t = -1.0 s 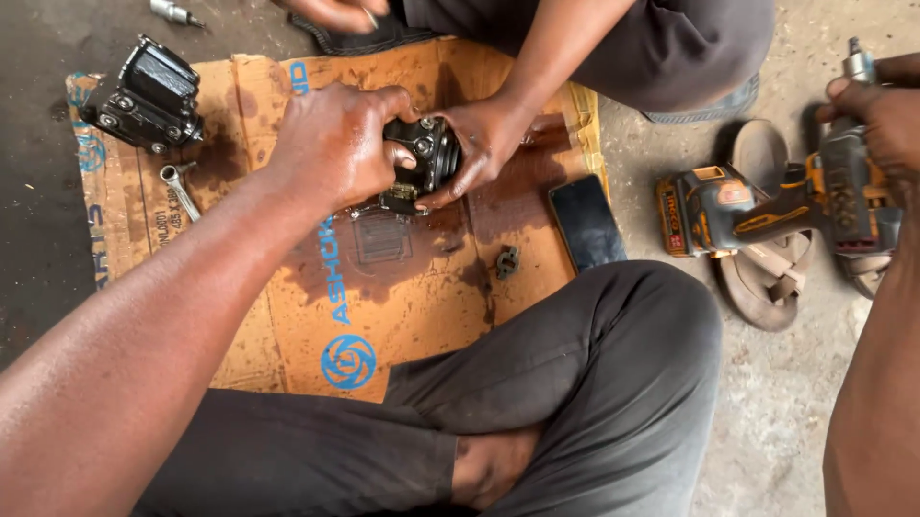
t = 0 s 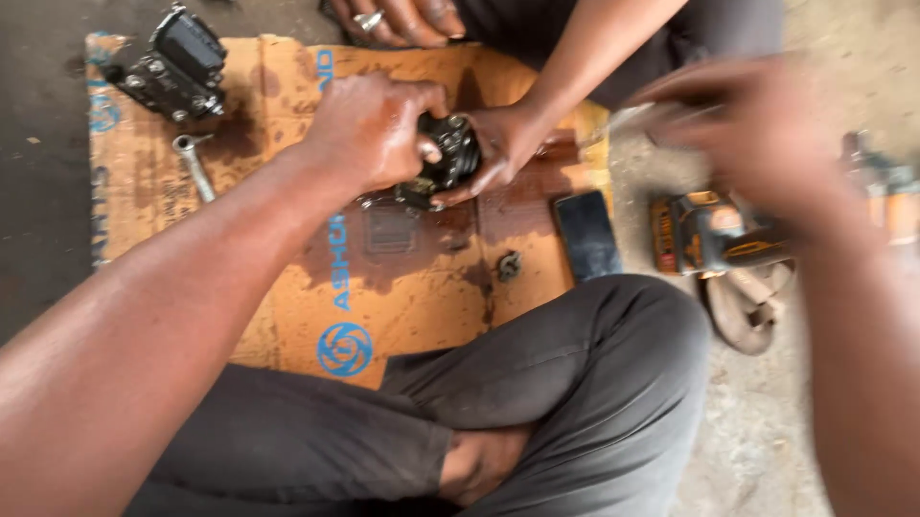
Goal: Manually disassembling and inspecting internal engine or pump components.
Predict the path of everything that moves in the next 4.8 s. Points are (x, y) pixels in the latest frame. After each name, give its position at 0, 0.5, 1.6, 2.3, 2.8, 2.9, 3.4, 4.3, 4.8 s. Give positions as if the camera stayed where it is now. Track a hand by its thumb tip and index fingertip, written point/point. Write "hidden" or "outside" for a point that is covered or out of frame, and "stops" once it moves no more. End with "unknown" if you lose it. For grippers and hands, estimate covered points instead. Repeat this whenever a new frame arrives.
silver socket with hex bit: (643, 118) (471, 130) (447, 134) (454, 132) (495, 141) (503, 142) (540, 151) (510, 135) (389, 105)
black metal pump assembly: (437, 159) (438, 172) (432, 178) (430, 178) (433, 176) (436, 176) (419, 155) (424, 141) (424, 143)
left hand: (431, 153)/(441, 115) (425, 160)/(442, 125) (427, 156)/(423, 124) (418, 155)/(423, 124) (425, 157)/(421, 122) (418, 156)/(427, 121) (434, 152)/(430, 98) (443, 130)/(434, 117) (440, 128)/(440, 116)
right hand: (654, 141)/(657, 128) (501, 133)/(487, 102) (448, 152)/(441, 121) (444, 147)/(441, 117) (437, 136)/(440, 112) (440, 119)/(447, 103) (556, 142)/(553, 139) (520, 143)/(528, 113) (409, 107)/(386, 85)

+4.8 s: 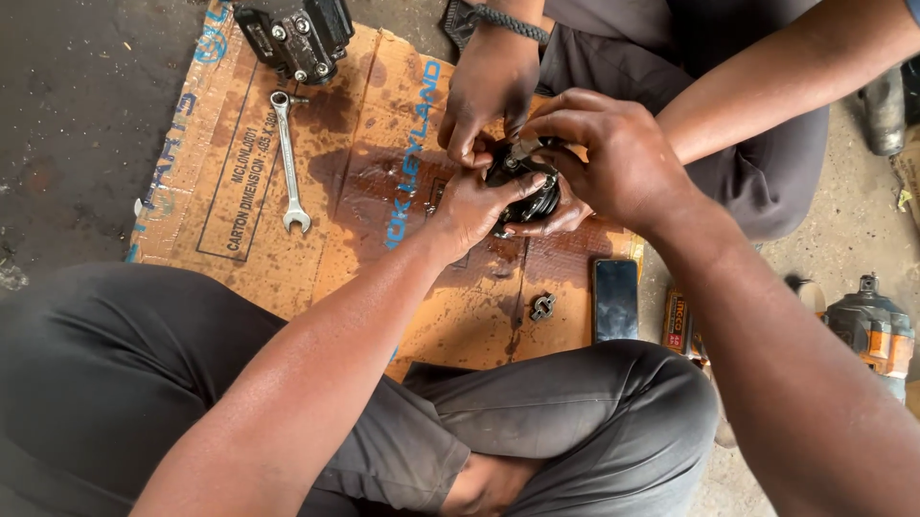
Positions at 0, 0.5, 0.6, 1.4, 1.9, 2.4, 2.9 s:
silver socket with hex bit: (522, 148) (522, 151) (522, 151) (521, 155) (522, 151) (523, 146) (585, 159)
black metal pump assembly: (523, 187) (517, 190) (514, 190) (502, 226) stops
left hand: (537, 177)/(530, 164) (536, 179)/(527, 166) (535, 180)/(525, 167) (429, 290)/(431, 273) (430, 296)/(435, 275) (463, 310)/(439, 274) (463, 309)/(438, 276)
right hand: (539, 156)/(528, 130) (508, 159)/(509, 141) (508, 151)/(524, 140) (505, 165)/(515, 145) (506, 156)/(512, 147) (529, 135)/(542, 133) (593, 169)/(580, 148)

